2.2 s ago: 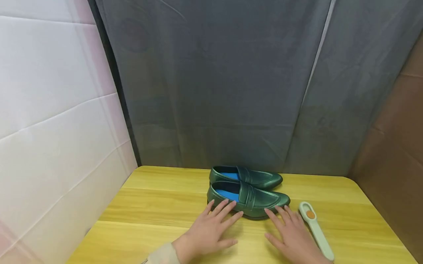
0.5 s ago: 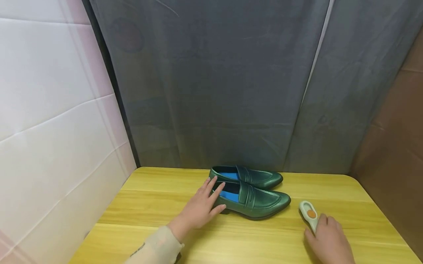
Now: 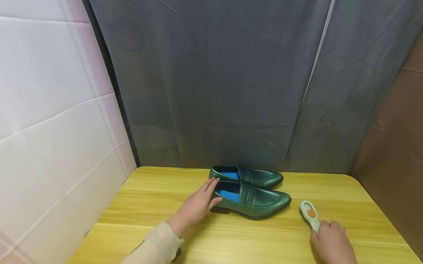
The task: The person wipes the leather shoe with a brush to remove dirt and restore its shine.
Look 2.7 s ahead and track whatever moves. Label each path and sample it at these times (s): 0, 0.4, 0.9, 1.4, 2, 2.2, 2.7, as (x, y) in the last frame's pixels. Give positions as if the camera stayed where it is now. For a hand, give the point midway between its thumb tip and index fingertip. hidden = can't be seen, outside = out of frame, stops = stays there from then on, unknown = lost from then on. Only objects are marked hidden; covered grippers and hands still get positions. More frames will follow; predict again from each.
pale green shoe brush with orange button: (317, 226) (316, 226) (316, 227) (316, 224) (306, 214) (303, 211) (289, 208)
left hand: (212, 188) (212, 193) (213, 196) (213, 196) (212, 195) (212, 196) (209, 197)
right hand: (307, 231) (307, 235) (305, 236) (304, 230) (295, 218) (291, 216) (277, 213)

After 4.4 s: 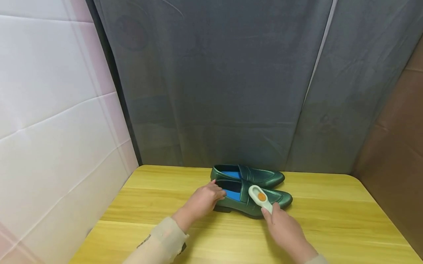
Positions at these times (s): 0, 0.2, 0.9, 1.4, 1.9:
pale green shoe brush with orange button: (268, 206) (269, 207) (274, 208) (280, 210) (286, 209)
right hand: (258, 208) (259, 208) (263, 211) (268, 212) (274, 212)

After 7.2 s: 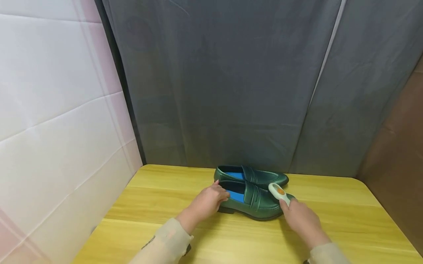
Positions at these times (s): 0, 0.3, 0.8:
pale green shoe brush with orange button: (286, 199) (292, 200) (299, 201)
right hand: (275, 202) (282, 203) (287, 204)

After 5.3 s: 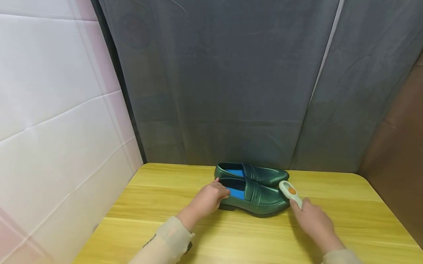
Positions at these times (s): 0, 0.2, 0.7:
pale green shoe brush with orange button: (297, 199) (292, 203) (280, 204)
right hand: (286, 203) (280, 206) (267, 205)

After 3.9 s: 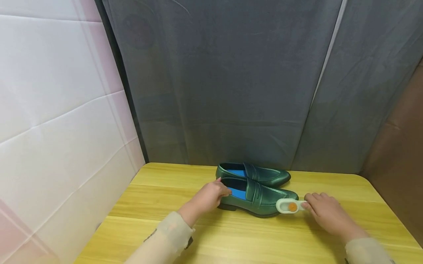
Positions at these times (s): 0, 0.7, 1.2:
pale green shoe brush with orange button: (303, 206) (276, 214) (254, 211)
right hand: (293, 204) (269, 214) (248, 211)

